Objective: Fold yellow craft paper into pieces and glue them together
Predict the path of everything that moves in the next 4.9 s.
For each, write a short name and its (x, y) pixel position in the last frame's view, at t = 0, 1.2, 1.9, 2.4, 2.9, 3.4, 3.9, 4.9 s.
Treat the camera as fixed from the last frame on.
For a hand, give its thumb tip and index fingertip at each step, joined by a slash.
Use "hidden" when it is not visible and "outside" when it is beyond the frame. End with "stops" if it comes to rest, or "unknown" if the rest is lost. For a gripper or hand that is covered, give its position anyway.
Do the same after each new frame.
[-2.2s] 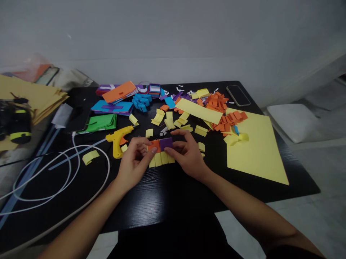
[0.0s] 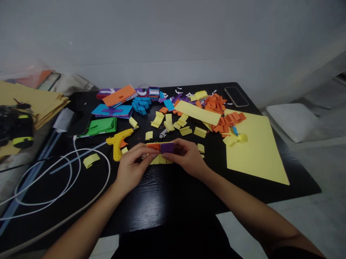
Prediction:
yellow card with orange, purple and yellow paper folds: (161, 153) (161, 154) (161, 155) (159, 154) (161, 154) (160, 155) (160, 156) (180, 140)
left hand: (156, 154)/(158, 154) (154, 154)/(156, 151) (154, 151)/(156, 153) (154, 149)/(154, 153) (161, 153)/(156, 153) (160, 153)/(151, 159) (159, 152)/(156, 151) (128, 143)/(114, 153)
right hand: (161, 157)/(164, 148) (163, 153)/(164, 149) (163, 153)/(165, 149) (161, 154)/(163, 149) (162, 154)/(164, 149) (161, 156)/(164, 152) (161, 155)/(162, 151) (180, 130)/(182, 134)

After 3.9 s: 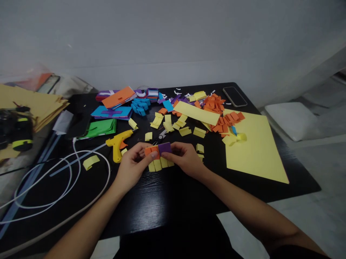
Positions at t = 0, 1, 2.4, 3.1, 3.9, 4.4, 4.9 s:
yellow card with orange, purple and yellow paper folds: (159, 157) (179, 140) (175, 145) (176, 144) stops
yellow hot glue gun: (118, 140) (118, 140) (131, 140) (138, 145) (124, 143) (144, 151) (144, 150)
left hand: (159, 152)/(155, 152) (128, 144)/(114, 155) (137, 146)/(140, 152) (143, 152)/(142, 158) (132, 148)/(136, 149) (148, 157)/(145, 159) (147, 156)/(143, 162)
right hand: (160, 156)/(161, 151) (179, 131)/(181, 135) (171, 143)/(180, 139) (172, 142)/(181, 138) (170, 144)/(182, 138) (168, 147)/(174, 143) (169, 146)/(174, 143)

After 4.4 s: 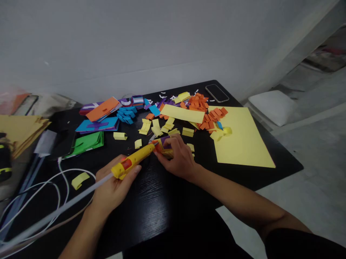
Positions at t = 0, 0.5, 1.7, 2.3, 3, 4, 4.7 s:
yellow card with orange, purple and yellow paper folds: (164, 146) (164, 146) (164, 144) (163, 147) (154, 162) (155, 168) (157, 165)
yellow hot glue gun: (132, 160) (132, 160) (114, 153) (106, 150) (105, 155) stops
left hand: (137, 165)/(135, 168) (137, 165)/(134, 172) (123, 156)/(123, 163) (106, 148)/(108, 168) (150, 160)/(149, 158) (150, 160)/(150, 163) (153, 161)/(150, 166)
right hand: (157, 153)/(162, 148) (158, 151)/(163, 148) (160, 147)/(167, 143) (160, 149)/(170, 141) (148, 168)/(152, 152) (148, 166)/(152, 162) (149, 165)/(156, 160)

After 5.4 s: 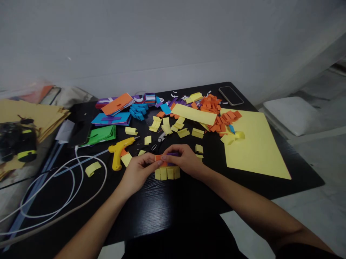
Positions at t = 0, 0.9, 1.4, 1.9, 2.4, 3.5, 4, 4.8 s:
yellow card with orange, purple and yellow paper folds: (167, 166) (168, 162) (167, 165) (161, 160) (158, 157) (168, 146) (169, 149) (167, 151)
yellow hot glue gun: (119, 147) (119, 147) (119, 147) (119, 147) (119, 147) (120, 145) (122, 132) (125, 145)
left hand: (163, 161)/(163, 163) (166, 163)/(165, 163) (166, 164)/(164, 167) (160, 158)/(158, 161) (157, 153)/(155, 156) (123, 148)/(116, 160) (124, 141)/(114, 141) (131, 149)/(135, 152)
right hand: (160, 158)/(162, 159) (161, 153)/(163, 154) (160, 155)/(163, 158) (163, 150)/(161, 151) (161, 156)/(166, 146) (169, 144)/(176, 138) (166, 148)/(174, 139) (168, 149)/(172, 139)

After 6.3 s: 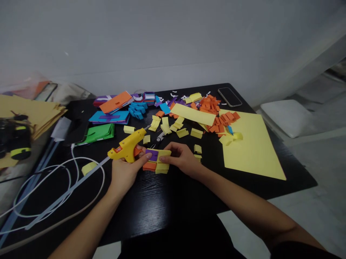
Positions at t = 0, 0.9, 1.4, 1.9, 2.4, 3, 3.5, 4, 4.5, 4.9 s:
yellow card with orange, purple and yellow paper folds: (157, 161) (159, 171) (159, 171) (159, 171) (155, 175) (163, 167) (157, 158) stops
yellow hot glue gun: (128, 145) (119, 141) (121, 140) (119, 138) (120, 141) stops
left hand: (151, 152)/(141, 149) (132, 141)/(136, 146) (133, 140)/(137, 148) (128, 136)/(133, 148) (123, 140)/(121, 156) (135, 147)/(137, 146) (153, 155)/(150, 155) (155, 156)/(157, 158) (159, 160)/(156, 154) (159, 161)/(156, 154)
right hand: (158, 162)/(164, 155) (161, 161)/(159, 160) (162, 154)/(161, 156) (169, 150)/(167, 149) (148, 200)/(146, 165) (158, 157)/(154, 156) (156, 161)/(157, 154) (156, 161)/(159, 157) (158, 158)/(161, 156) (157, 158)/(161, 158)

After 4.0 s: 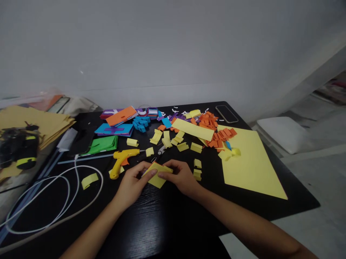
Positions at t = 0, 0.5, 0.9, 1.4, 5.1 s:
yellow card with orange, purple and yellow paper folds: (157, 174) (158, 173) (158, 174) (160, 174) (160, 188)
right hand: (157, 176)/(160, 171) (159, 172)/(162, 170) (159, 172)/(162, 171) (159, 183)/(160, 162) unknown

